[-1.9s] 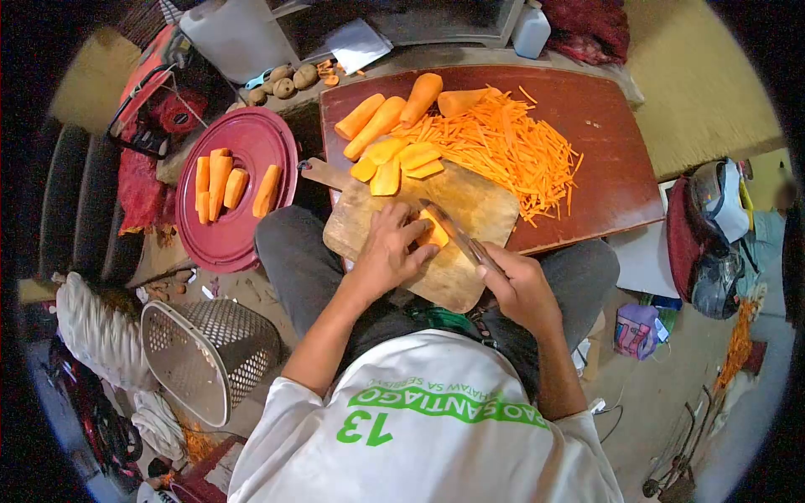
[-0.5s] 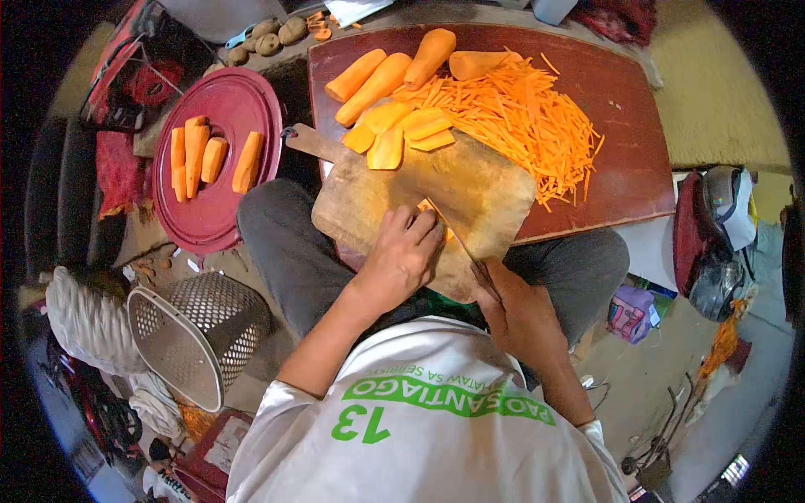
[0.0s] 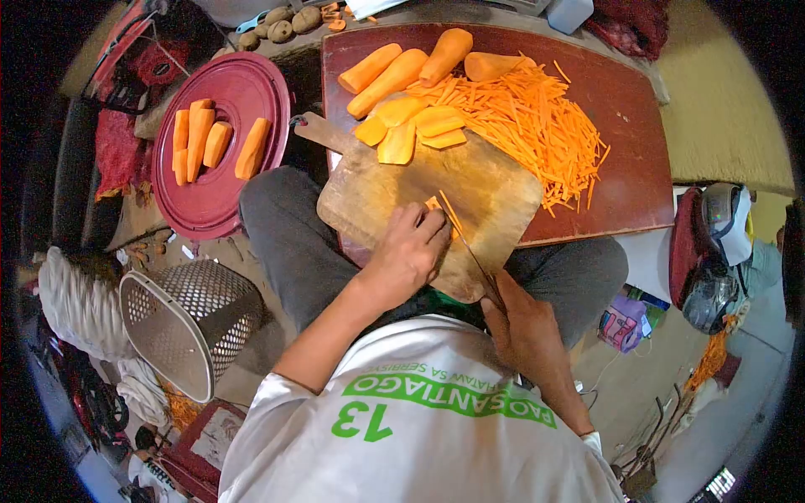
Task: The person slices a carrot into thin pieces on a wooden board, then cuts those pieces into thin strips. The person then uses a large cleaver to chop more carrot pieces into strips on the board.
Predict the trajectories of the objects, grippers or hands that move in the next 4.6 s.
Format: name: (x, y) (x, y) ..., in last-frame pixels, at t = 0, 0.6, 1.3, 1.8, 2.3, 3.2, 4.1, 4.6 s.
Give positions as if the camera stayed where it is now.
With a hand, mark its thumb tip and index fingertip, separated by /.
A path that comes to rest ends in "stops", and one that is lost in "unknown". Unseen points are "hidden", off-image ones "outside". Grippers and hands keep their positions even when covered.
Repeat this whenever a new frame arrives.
steel cleaver with wooden handle: (475, 260) (464, 241) (469, 257) (460, 245) (448, 233) (446, 241) (447, 247) (455, 266)
left hand: (436, 252)/(447, 226) (440, 250)/(446, 233) (434, 253)/(440, 236) (435, 254)/(439, 236) (433, 254)/(440, 237) (427, 257)/(431, 240) stops
right hand: (484, 294)/(490, 276) (473, 276)/(480, 256) (481, 298)/(486, 274) (471, 280)/(474, 256) (460, 270)/(461, 246) (458, 276)/(462, 256) (457, 283)/(462, 257) (464, 295)/(465, 273)

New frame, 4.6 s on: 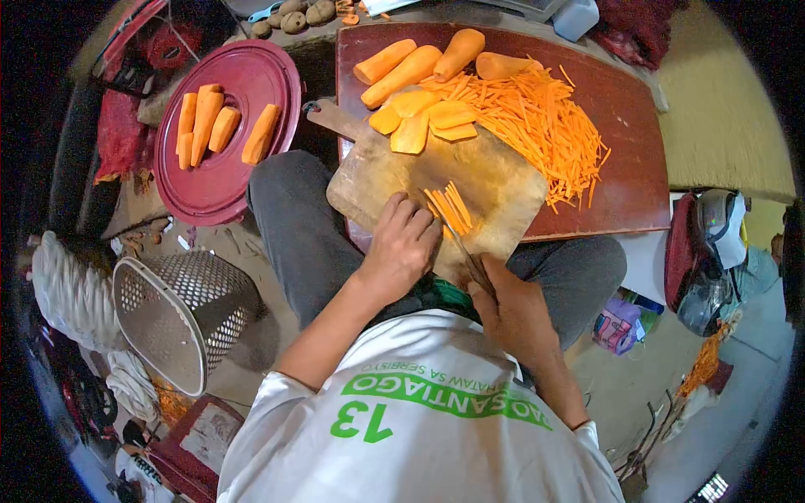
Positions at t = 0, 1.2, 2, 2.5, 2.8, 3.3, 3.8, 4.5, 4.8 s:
steel cleaver with wooden handle: (465, 254) (462, 244) (473, 231) (468, 248) (510, 230) (472, 247) (594, 181) (564, 194) (512, 225)
flat carrot slice: (449, 210) (449, 210) (449, 210) (449, 210) (449, 210) (439, 214) (583, 120) hidden hidden
left hand: (432, 245)/(436, 225) (428, 248)/(434, 228) (423, 241)/(430, 225) (414, 231)/(411, 221) (429, 239)/(430, 219) (427, 232)/(432, 217) (558, 144)/(596, 132) (451, 122)/(456, 104) (430, 134)/(426, 107)
right hand: (474, 283)/(475, 262) (473, 276)/(472, 248) (482, 266)/(483, 240) (487, 289)/(488, 268) (544, 247)/(524, 241) (505, 256)/(483, 268) (620, 195)/(595, 187) (589, 216)/(569, 210) (541, 246)/(521, 247)

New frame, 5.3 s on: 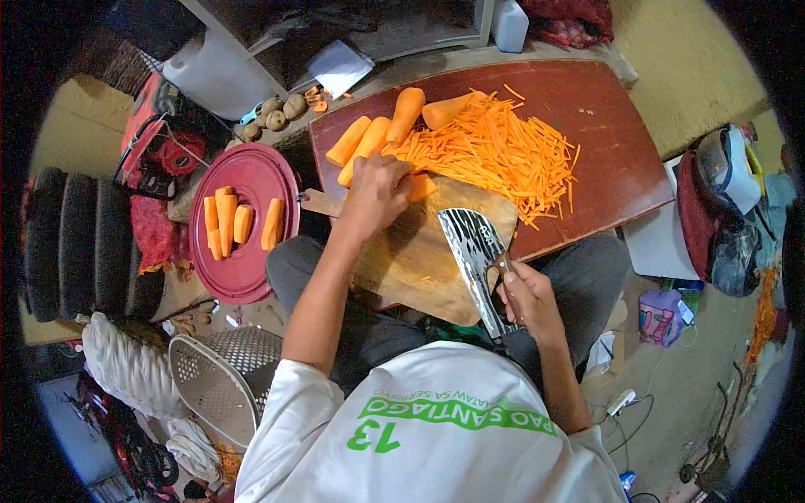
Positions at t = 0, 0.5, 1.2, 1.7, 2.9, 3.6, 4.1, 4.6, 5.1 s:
steel cleaver with wooden handle: (478, 262) (468, 259) (446, 225) (461, 281) (453, 278) (462, 289) (459, 295) (458, 296) (447, 285)
flat carrot slice: (409, 180) (433, 254) (428, 260) (433, 264) stops
left hand: (408, 185)/(409, 171) (441, 283)/(434, 260) (433, 284)/(426, 257) (444, 287)/(433, 264) (435, 292)/(439, 271) (435, 295)/(437, 277) stops
right hand: (506, 272)/(493, 269) (489, 279)/(484, 268) (462, 250)/(465, 230) (480, 324)/(480, 290) (468, 313)/(468, 289) (478, 322)/(478, 299) (472, 325)/(475, 298) (470, 328)/(472, 302) (459, 320)/(460, 294)

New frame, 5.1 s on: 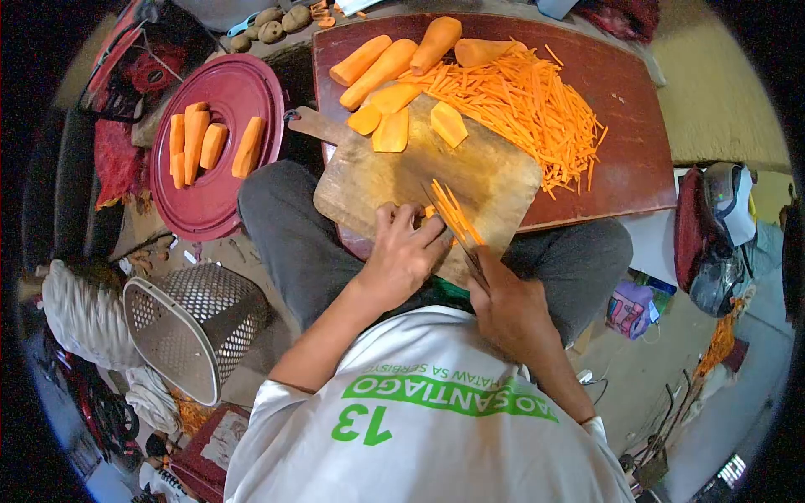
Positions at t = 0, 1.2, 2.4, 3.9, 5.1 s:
steel cleaver with wooden handle: (462, 244) (466, 248) (450, 229) stops
flat carrot slice: (453, 216) (448, 216) (438, 203) (448, 208) (449, 206)
right hand: (471, 286)/(475, 256) (474, 284)/(478, 253) (458, 262)/(462, 231) stops

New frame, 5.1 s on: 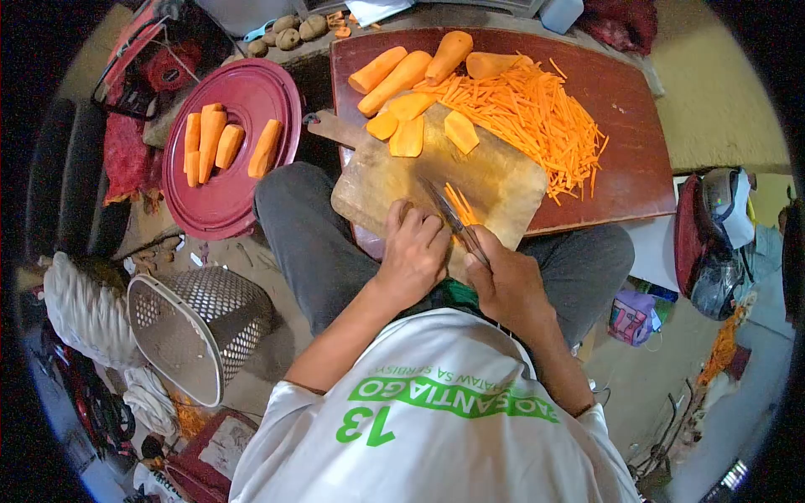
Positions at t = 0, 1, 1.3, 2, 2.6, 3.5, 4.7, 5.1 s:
steel cleaver with wooden handle: (459, 226) (518, 228) (502, 227) (484, 234) (471, 231) (590, 150) (605, 144) (604, 153)
flat carrot slice: (462, 209) (473, 229) (476, 227) (456, 227) (451, 221) hidden hidden hidden
left hand: (442, 257)/(448, 232) (496, 285)/(501, 236) (484, 256)/(484, 217) (454, 255)/(449, 214) (452, 246)/(452, 220) (536, 144)/(561, 123) (570, 86)/(571, 87) (512, 116)/(519, 105)
right hand: (471, 259)/(473, 232) (548, 240)/(535, 226) (528, 247)/(519, 229) (509, 251)/(518, 221) (495, 256)/(495, 226) (595, 175)/(610, 150) (625, 171)/(616, 154) (622, 177)/(613, 161)

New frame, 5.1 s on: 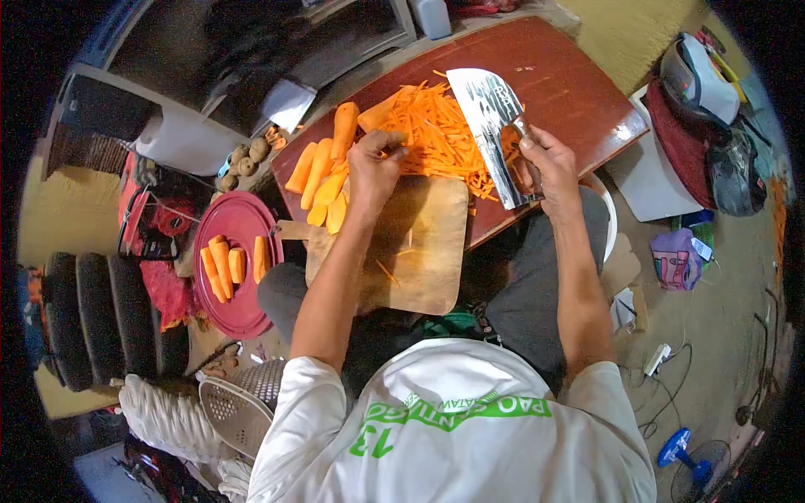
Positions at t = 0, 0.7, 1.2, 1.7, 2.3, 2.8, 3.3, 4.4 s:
steel cleaver with wooden handle: (496, 128) (415, 290) (451, 177) (434, 217) (424, 219) (411, 244) (411, 256) (388, 261)
flat carrot slice: (367, 190) (367, 190) (371, 193) (374, 197) (394, 238) (393, 242) (377, 263) (377, 249)
left hand: (401, 152)/(401, 140) (350, 201)/(343, 190) (381, 206)/(364, 187) (381, 211)/(371, 181) (407, 259)/(389, 240) (404, 259)/(387, 232) (386, 290)/(368, 270) (388, 277)/(386, 258)
right hand: (522, 139)/(514, 128) (450, 306)/(435, 278) (476, 203)/(477, 175) (456, 242)/(453, 208) (452, 244)/(443, 209) (436, 266)/(426, 234) (439, 285)/(430, 254) (413, 295)/(402, 260)

